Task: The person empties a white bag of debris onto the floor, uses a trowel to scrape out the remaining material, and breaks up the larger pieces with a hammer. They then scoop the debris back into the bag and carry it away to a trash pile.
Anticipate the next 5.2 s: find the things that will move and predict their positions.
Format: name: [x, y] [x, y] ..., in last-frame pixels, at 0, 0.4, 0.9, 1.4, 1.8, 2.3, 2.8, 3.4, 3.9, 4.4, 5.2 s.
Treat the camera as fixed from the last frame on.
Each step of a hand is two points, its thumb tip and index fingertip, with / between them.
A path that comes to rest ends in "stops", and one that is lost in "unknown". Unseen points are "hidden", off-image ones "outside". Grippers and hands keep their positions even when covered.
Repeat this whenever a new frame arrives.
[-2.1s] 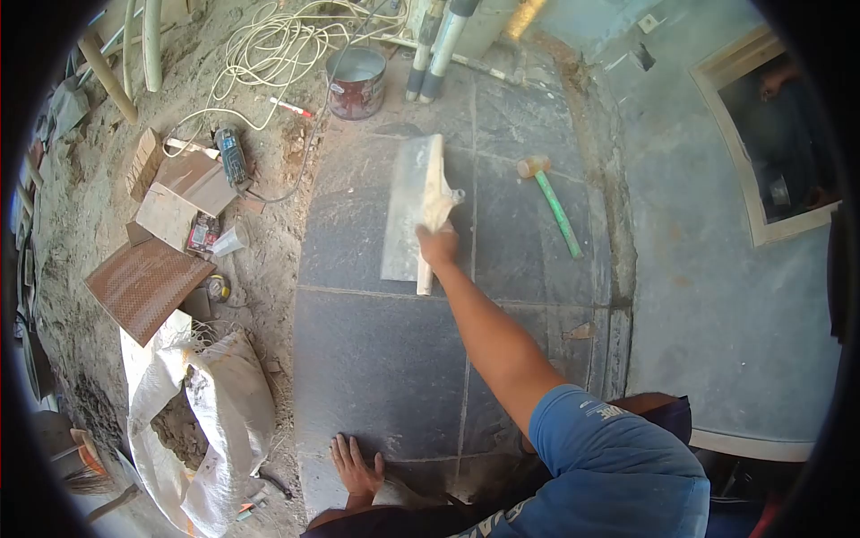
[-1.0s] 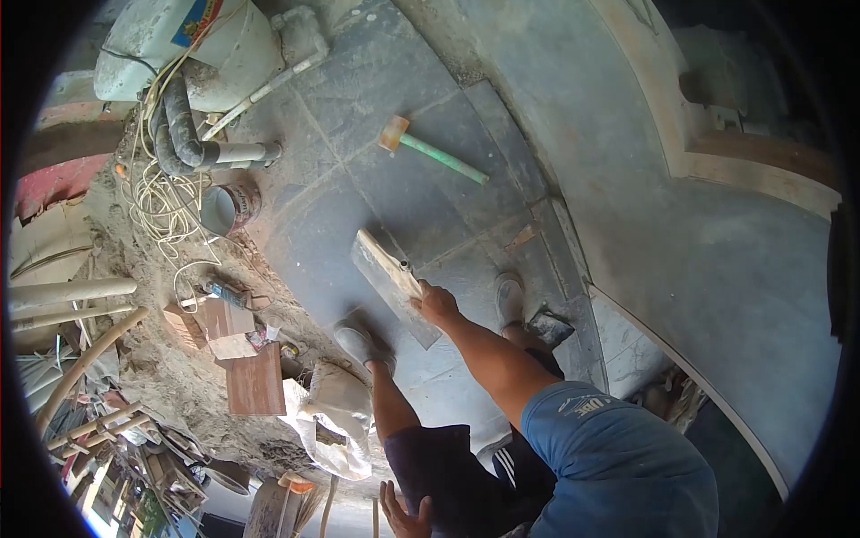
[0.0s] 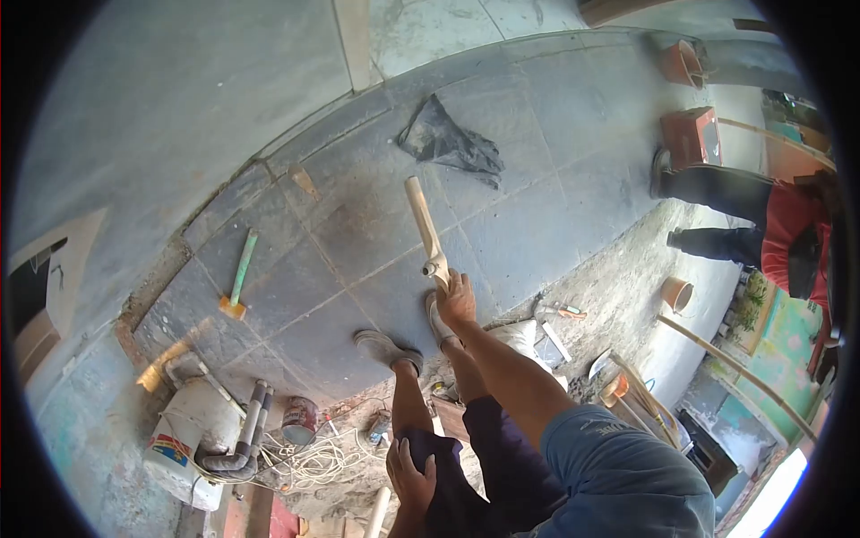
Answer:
broom head with cream plastic back: [426, 231] [528, 247] [460, 212] [410, 132] [552, 283] [516, 213] [491, 192] stops
dark gray rag: [450, 143] [450, 143] [413, 188] [249, 330] [309, 303] stops
left hand: [429, 454]/[401, 437] [422, 213]/[428, 198] [360, 218]/[357, 213] [291, 375]/[287, 373] [351, 329]/[343, 323] [313, 397]/[297, 386] [333, 481]/[316, 471] [302, 525]/[295, 522] outside outside/[482, 527] outside
right hand: [443, 288]/[451, 270] [518, 274]/[531, 266] [454, 235]/[460, 234] [413, 172]/[421, 172] [540, 283]/[544, 292] [504, 223]/[517, 225] [550, 334]/[563, 306] [675, 357]/[676, 318] [701, 310]/[697, 302] [637, 406]/[627, 373] [480, 528]/[461, 490]

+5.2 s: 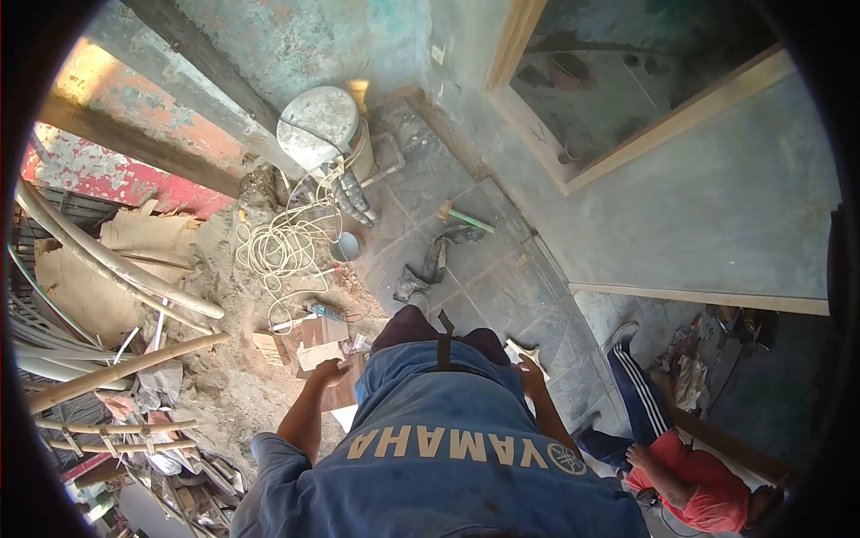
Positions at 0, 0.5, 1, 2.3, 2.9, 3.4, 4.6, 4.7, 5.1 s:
white woven sack of debris: [344, 410] [344, 410] [344, 410] [422, 379] [417, 363] [432, 397] outside outside outside
left hand: [354, 369]/[343, 361] [401, 385]/[418, 380] [487, 377]/[488, 368] [420, 430]/[438, 444] [423, 430]/[429, 424] [458, 501]/[463, 492] outside outside outside
right hand: [512, 367]/[522, 355] [552, 313]/[554, 304] [524, 171]/[517, 165] [395, 393]/[382, 370] [407, 399]/[407, 394] [414, 487]/[412, 482] outside outside outside

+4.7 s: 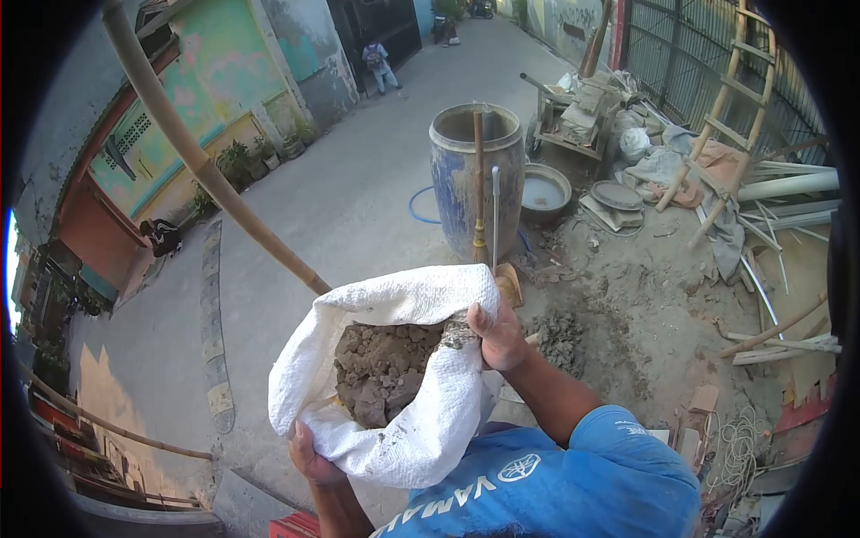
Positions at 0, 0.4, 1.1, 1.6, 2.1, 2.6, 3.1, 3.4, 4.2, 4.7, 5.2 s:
white woven sack of debris: [386, 374] [371, 158] [363, 82] [401, 58] [443, 42] [490, 40] [526, 37] [548, 36] [578, 66] stops
left hand: [294, 424]/[309, 399] [319, 198]/[330, 192] [326, 104]/[331, 106] [372, 68]/[376, 71] [430, 53]/[433, 56] [478, 48]/[481, 51] [520, 44]/[522, 47] [545, 40]/[546, 43] [577, 73]/[576, 75] [576, 70]/[576, 72] [567, 70]/[568, 73]
right hand: [470, 309]/[437, 290] [409, 141]/[402, 147] [376, 82]/[372, 87] [406, 56]/[404, 60] [455, 49]/[455, 53] [495, 47]/[495, 50] [531, 45]/[531, 48] [550, 43]/[551, 45] [582, 74]/[580, 79] [579, 69]/[582, 72] [569, 69]/[573, 72]

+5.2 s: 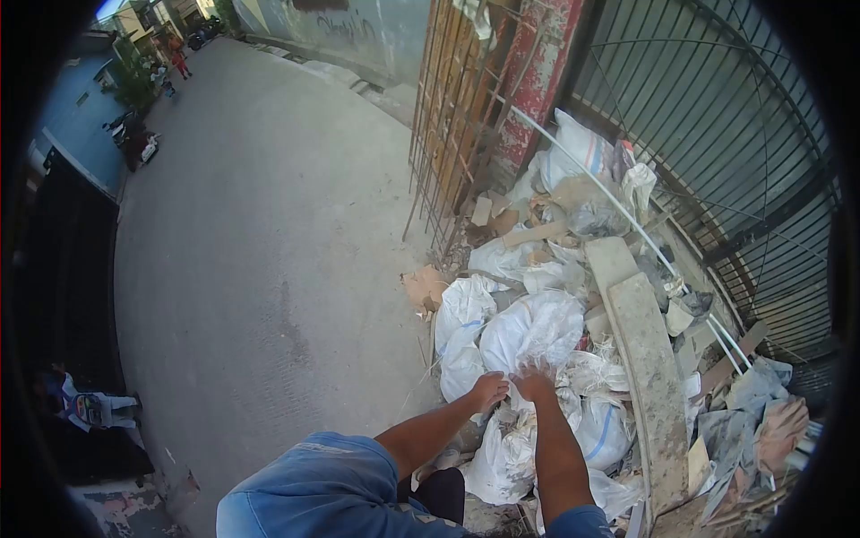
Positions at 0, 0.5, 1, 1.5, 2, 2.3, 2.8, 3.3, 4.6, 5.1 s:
white woven sack of debris: [532, 336] [513, 395] [513, 395] hidden hidden hidden hidden hidden hidden hidden
left hand: [500, 373]/[506, 374] [282, 507]/[268, 504] outside outside outside outside unknown
right hand: [512, 372]/[522, 357] [451, 469]/[459, 448] [421, 469]/[425, 455] outside outside unknown

